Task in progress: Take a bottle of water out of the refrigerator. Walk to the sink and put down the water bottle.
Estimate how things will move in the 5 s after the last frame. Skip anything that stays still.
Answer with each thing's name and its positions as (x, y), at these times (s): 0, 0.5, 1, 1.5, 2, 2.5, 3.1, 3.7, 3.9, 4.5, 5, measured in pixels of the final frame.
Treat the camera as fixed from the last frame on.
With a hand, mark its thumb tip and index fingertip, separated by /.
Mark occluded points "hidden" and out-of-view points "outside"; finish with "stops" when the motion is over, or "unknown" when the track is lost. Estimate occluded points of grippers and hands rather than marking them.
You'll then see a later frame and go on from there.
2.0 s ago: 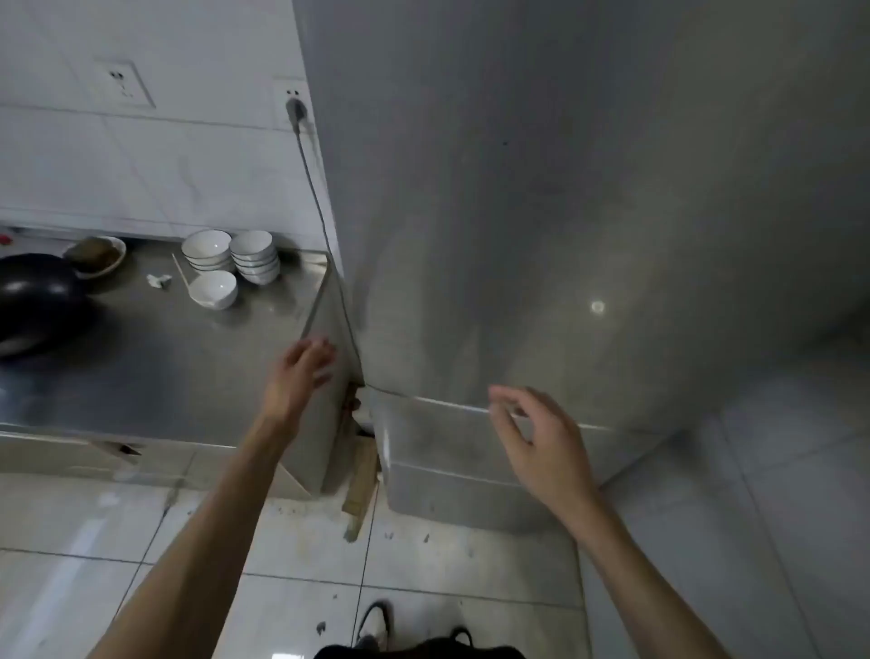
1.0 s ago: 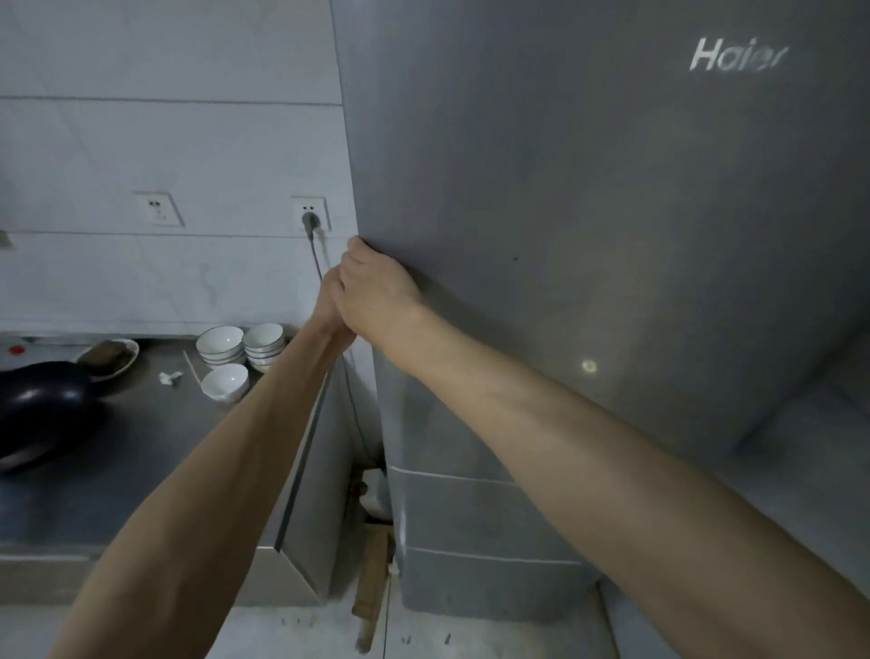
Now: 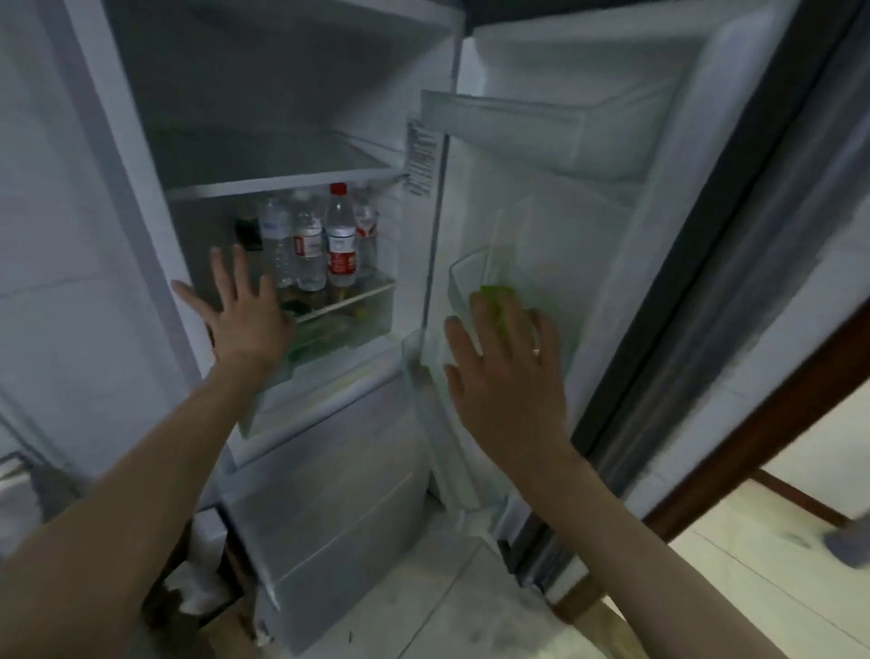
silver upper refrigerator door: (578, 245) (644, 254) (615, 225) (487, 164) (487, 164) (487, 164) (487, 164) hidden hidden hidden hidden
clear water bottle with white cap: (310, 245) (310, 245) (310, 245) (310, 245) (314, 250) (314, 248) (194, 484) hidden hidden hidden hidden
right hand: (464, 357)/(464, 324) (569, 299)/(581, 278) (615, 289)/(623, 272) (452, 330)/(452, 324) (402, 213)/(423, 179) (398, 218)/(423, 179) (316, 503)/(319, 509) outside outside unknown

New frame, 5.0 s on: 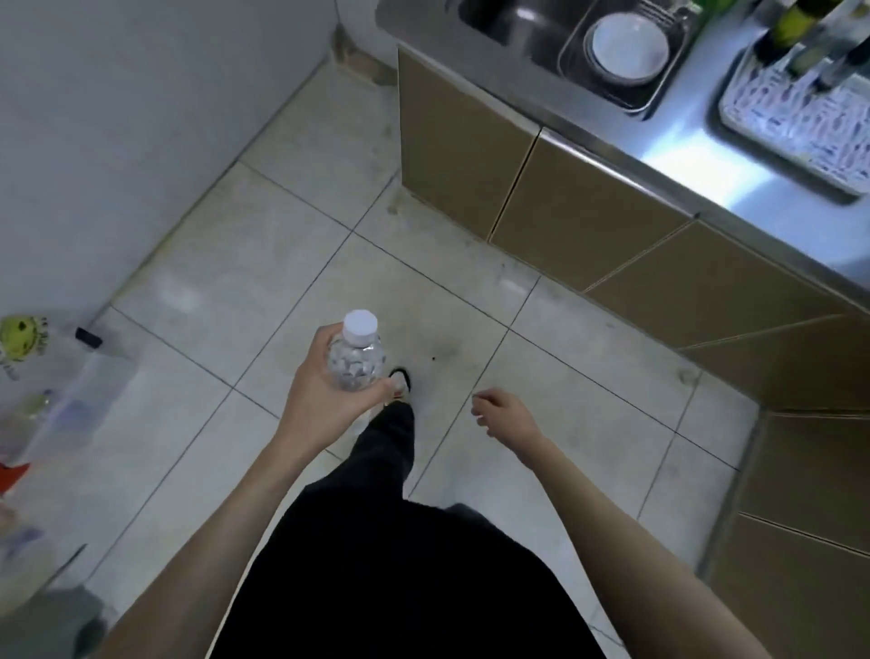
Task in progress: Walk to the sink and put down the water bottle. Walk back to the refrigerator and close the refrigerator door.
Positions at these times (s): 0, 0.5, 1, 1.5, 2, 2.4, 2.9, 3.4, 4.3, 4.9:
clear water bottle with white cap: (356, 360) (424, 15) outside outside outside outside outside outside hidden hidden
left hand: (392, 385)/(362, 335) (448, 50)/(429, 5) outside outside outside outside unknown
right hand: (476, 403)/(470, 405) (539, 282)/(536, 284) (517, 23)/(512, 41) (489, 35)/(516, 48) (485, 47)/(516, 57) (490, 37)/(511, 52) unknown

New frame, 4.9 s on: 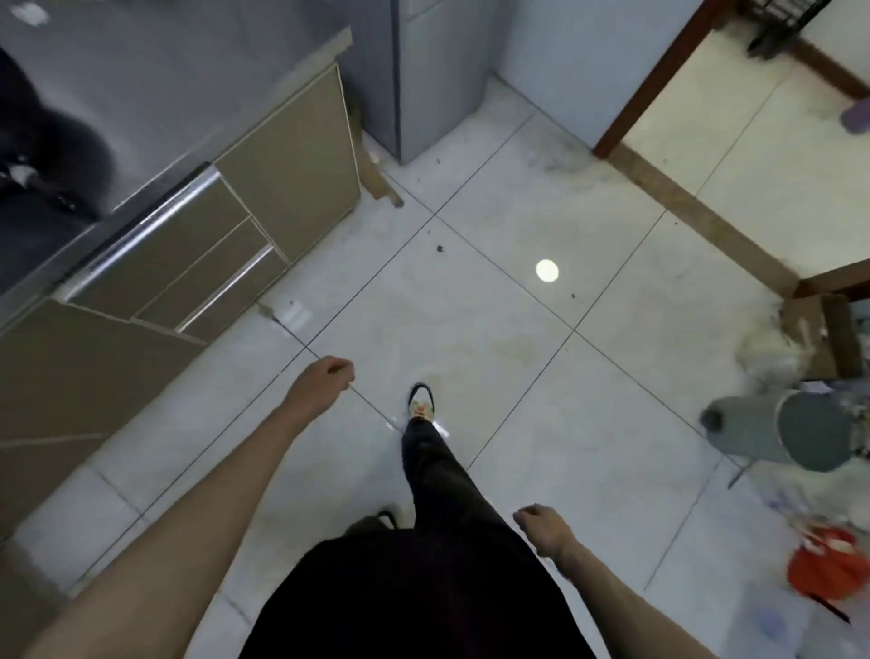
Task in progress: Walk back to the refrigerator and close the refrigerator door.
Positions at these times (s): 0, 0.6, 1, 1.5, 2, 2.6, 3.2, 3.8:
left hand: (352, 377)/(354, 379) (333, 233)/(334, 239) outside outside outside outside outside outside
right hand: (520, 528)/(522, 542) (526, 161)/(523, 173) (577, 70)/(573, 85) outside outside outside outside outside

